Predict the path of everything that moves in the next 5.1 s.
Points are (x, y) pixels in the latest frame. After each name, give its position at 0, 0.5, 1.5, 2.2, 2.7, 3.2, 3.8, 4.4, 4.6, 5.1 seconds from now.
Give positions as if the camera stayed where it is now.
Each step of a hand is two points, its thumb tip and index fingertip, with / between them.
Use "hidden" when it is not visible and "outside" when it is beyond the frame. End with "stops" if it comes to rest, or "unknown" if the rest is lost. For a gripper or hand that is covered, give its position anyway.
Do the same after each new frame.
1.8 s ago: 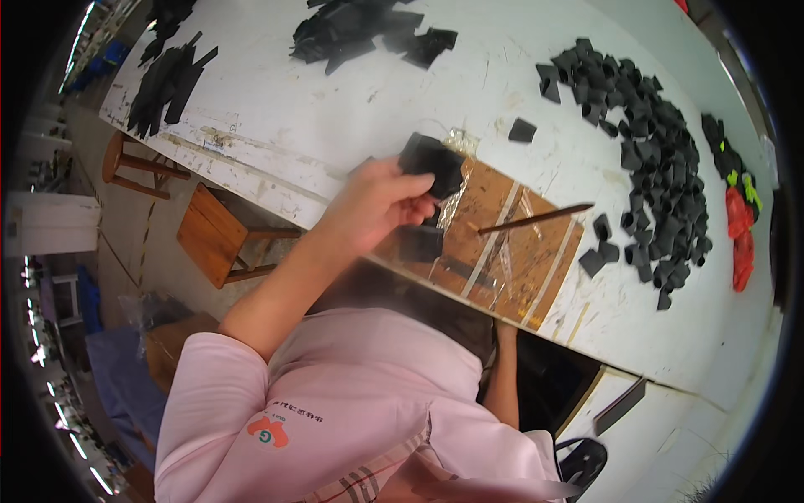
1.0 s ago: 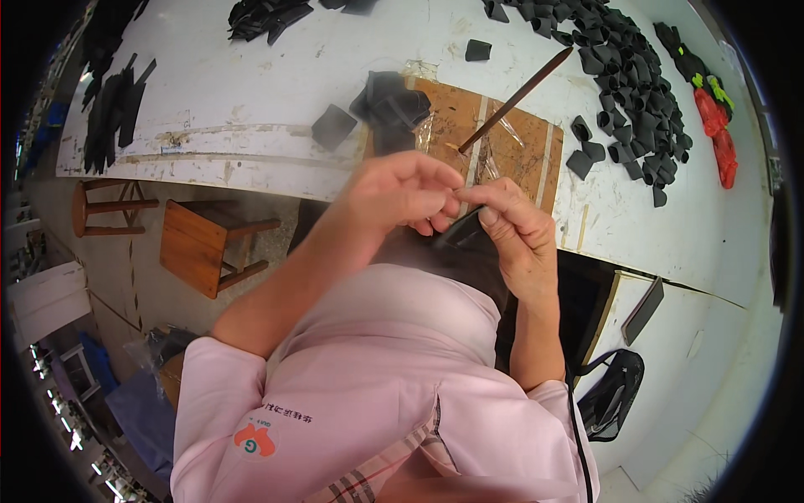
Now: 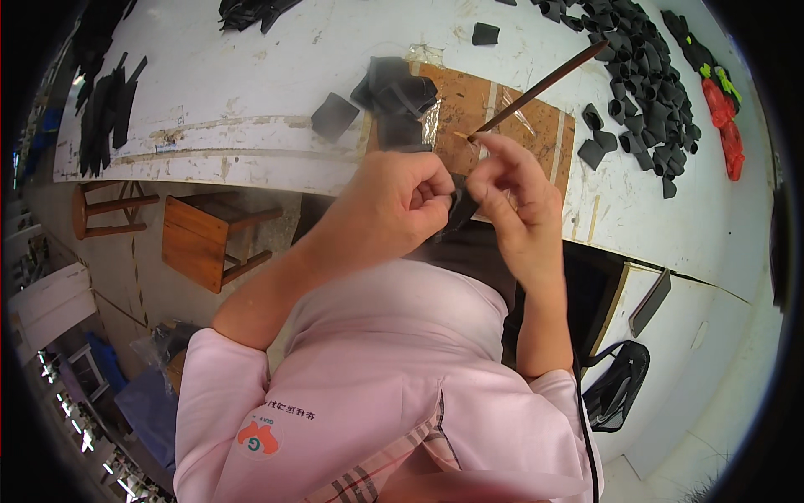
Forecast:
black fabric sleeve: (459, 209) (476, 160) (543, 77) (536, 84) (559, 80) (535, 70) (679, 3) hidden hidden hidden
black fabric sleeve: (334, 116) (334, 116) (334, 116) (334, 116) (334, 116) (334, 116) (374, 119) (425, 127) (454, 114) (452, 135)
left hand: (447, 215)/(443, 212) (460, 160)/(462, 156) (494, 51)/(517, 43) (490, 64)/(507, 54) (560, 54)/(564, 37) (495, 29)/(503, 30) (348, 83)/(339, 68) (406, 125)/(413, 117) (423, 123)/(426, 116) (429, 123)/(433, 125)
right hand: (467, 203)/(469, 153) (479, 184)/(483, 171) (587, 44)/(565, 82) (570, 64)/(533, 78) (531, 106)/(579, 65) (550, 92)/(563, 89) (675, 48)/(643, 48) (421, 140)/(434, 124) (460, 140)/(469, 132) (464, 163)/(474, 153)

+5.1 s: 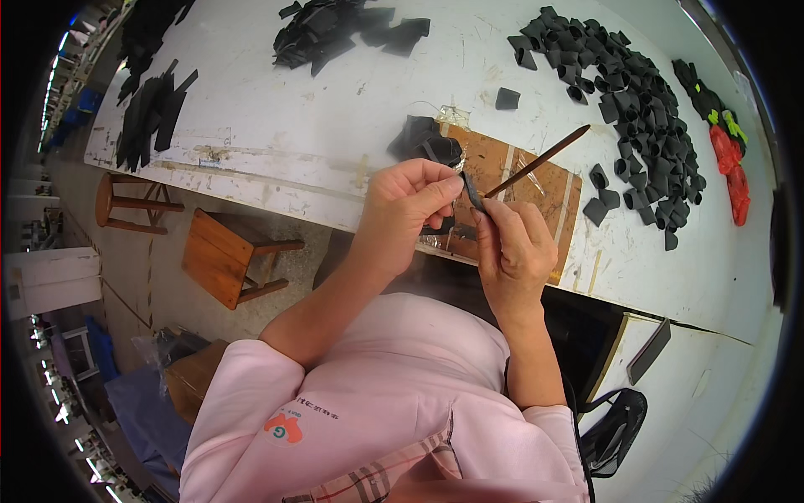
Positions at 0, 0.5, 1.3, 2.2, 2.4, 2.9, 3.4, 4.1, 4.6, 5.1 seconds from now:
black fabric sleeve: (472, 192) (486, 200) (523, 204) (556, 146) (576, 157) (549, 129) (542, 138) (569, 124) hidden hidden
black fabric sleeve: hidden hidden hidden hidden hidden hidden hidden hidden (453, 147) (541, 221)
left hand: (454, 181)/(458, 183) (477, 203)/(474, 203) (493, 188)/(499, 176) (520, 136)/(529, 113) (552, 132)/(555, 75) (493, 92)/(507, 89) (521, 155)/(523, 145) (461, 126)/(460, 106) (445, 148)/(448, 145) (525, 216)/(525, 193)
right hand: (481, 217)/(489, 209) (481, 218)/(498, 202) (537, 191)/(522, 212) (560, 124)/(545, 147) (573, 161)/(589, 142) (548, 152)/(560, 146) (549, 160)/(558, 158) (582, 135)/(574, 134) (505, 222)/(510, 211) (563, 199)/(549, 202)

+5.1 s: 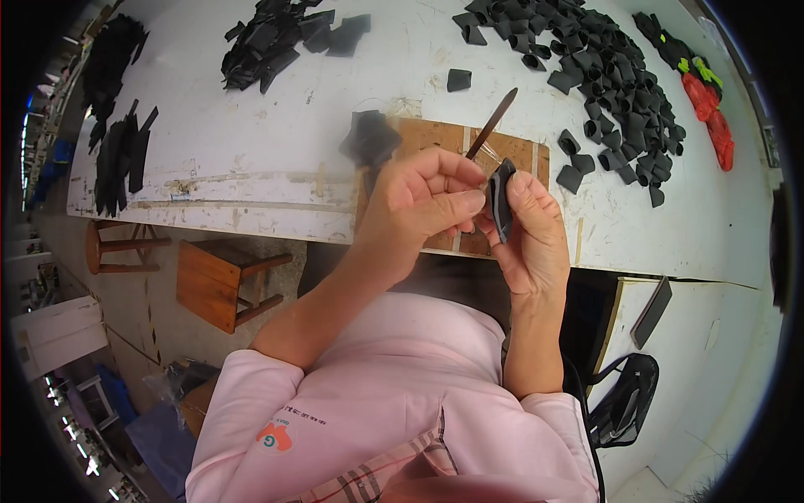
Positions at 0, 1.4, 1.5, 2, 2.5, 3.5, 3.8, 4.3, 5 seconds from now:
black fabric sleeve: (500, 200) (484, 158) (502, 116) (504, 124) (505, 123) (498, 113) (518, 116) (521, 118) (475, 115)
left hand: (477, 199)/(476, 175) (453, 136)/(463, 125) (454, 79)/(489, 72) (492, 111)/(491, 47) (481, 88)/(493, 74) (475, 92)/(478, 85) (493, 95)/(493, 84) (488, 97)/(488, 92) (445, 95)/(449, 93)
right hand: (520, 173)/(506, 179) (517, 140)/(502, 163) (538, 80)/(521, 119) (513, 121)/(529, 108) (486, 137)/(511, 116) (508, 129)/(512, 123) (510, 135)/(517, 110) (512, 136)/(519, 103) (486, 136)/(493, 126)

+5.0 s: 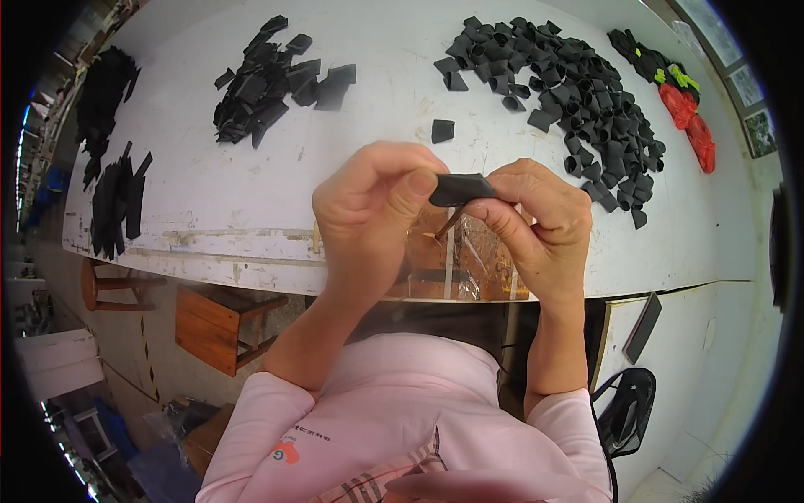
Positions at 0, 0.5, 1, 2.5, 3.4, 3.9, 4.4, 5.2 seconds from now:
black fabric sleeve: (460, 190) (451, 177) (467, 195) hidden hidden hidden hidden hidden
black fabric sleeve: hidden hidden hidden (455, 268) (447, 236) (459, 250) (471, 197) (455, 194)
left hand: (433, 177)/(437, 172) (405, 156)/(418, 153) (482, 196)/(488, 180) (416, 262)/(421, 256) (431, 246)/(425, 240) (430, 237)/(427, 218) (443, 187)/(454, 169) (410, 176)/(425, 172)
right hand: (471, 206)/(477, 196) (483, 199)/(492, 184) (485, 216)/(493, 210) (473, 275)/(475, 263) (458, 256)/(459, 247) (479, 239)/(477, 261) (490, 166)/(482, 194) (464, 207)/(474, 200)

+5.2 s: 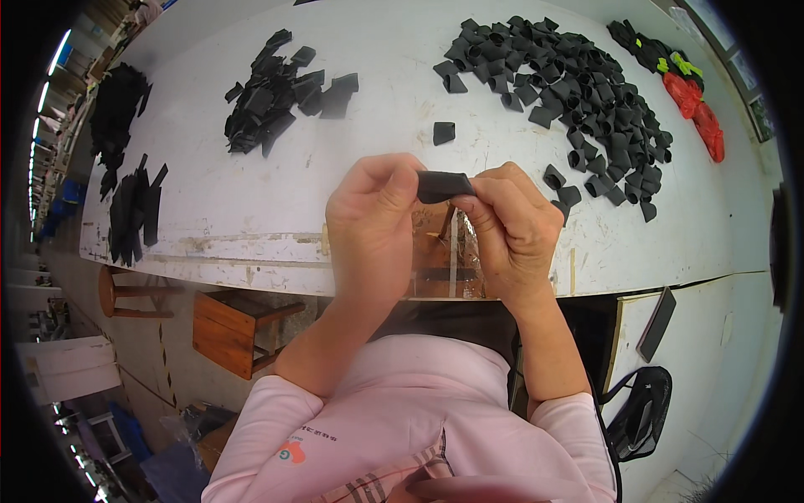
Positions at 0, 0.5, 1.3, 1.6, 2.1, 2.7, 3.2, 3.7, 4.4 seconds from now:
black fabric sleeve: (443, 186) (472, 140) hidden hidden hidden hidden hidden hidden hidden
black fabric sleeve: hidden hidden (426, 246) (434, 236) (396, 231) (387, 229) (405, 234) (424, 245) (455, 169)
black fabric sleeve: hidden hidden hidden hidden (387, 299) (417, 205) stops
black fabric sleeve: hidden hidden hidden hidden (392, 205) (363, 215) stops
left hand: (397, 170)/(412, 166) (420, 178)/(419, 179) (412, 267)/(423, 260) (405, 248)/(406, 236) (371, 232)/(374, 230) (365, 242)/(365, 242) (405, 259)/(403, 257) (405, 244)/(402, 234) (418, 162)/(430, 144)
right hand: (455, 199)/(464, 191) (491, 157)/(488, 161) (439, 238)/(428, 247) (443, 230)/(433, 235) (418, 269)/(431, 262) (411, 237)/(408, 225) (416, 260)/(418, 247) (434, 244)/(435, 235) (469, 147)/(469, 180)

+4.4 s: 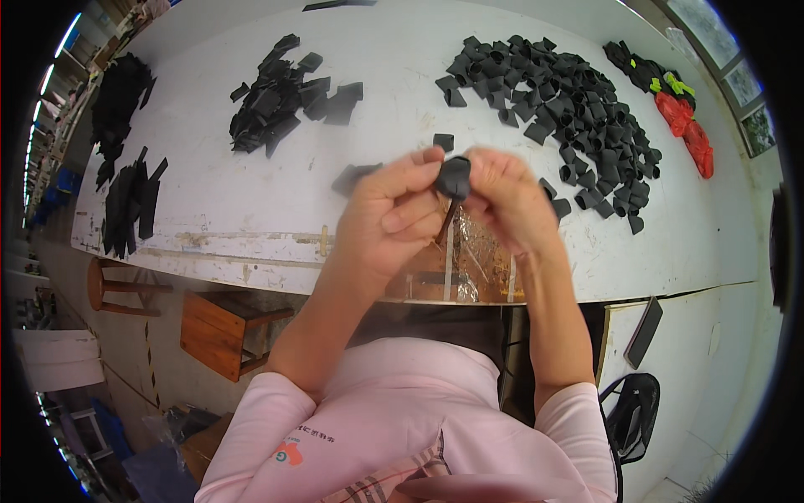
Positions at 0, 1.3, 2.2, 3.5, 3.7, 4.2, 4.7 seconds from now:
black fabric sleeve: (454, 177) (457, 181) (446, 184) (473, 130) stops
black fabric sleeve: (417, 213) (417, 213) (417, 213) (417, 213) (419, 209) (412, 247) (441, 297)
left hand: (424, 168)/(435, 151) (459, 176)/(470, 158) (442, 176)/(446, 162) (414, 198)/(407, 192) (410, 193)/(404, 187) (427, 252)/(426, 228) (440, 259)/(450, 267)
right hand: (471, 156)/(469, 187) (462, 193)/(474, 187) (462, 200)/(467, 199) (451, 265)/(450, 266) (448, 276)/(447, 278) (432, 261)/(447, 238) (474, 262)/(465, 262)

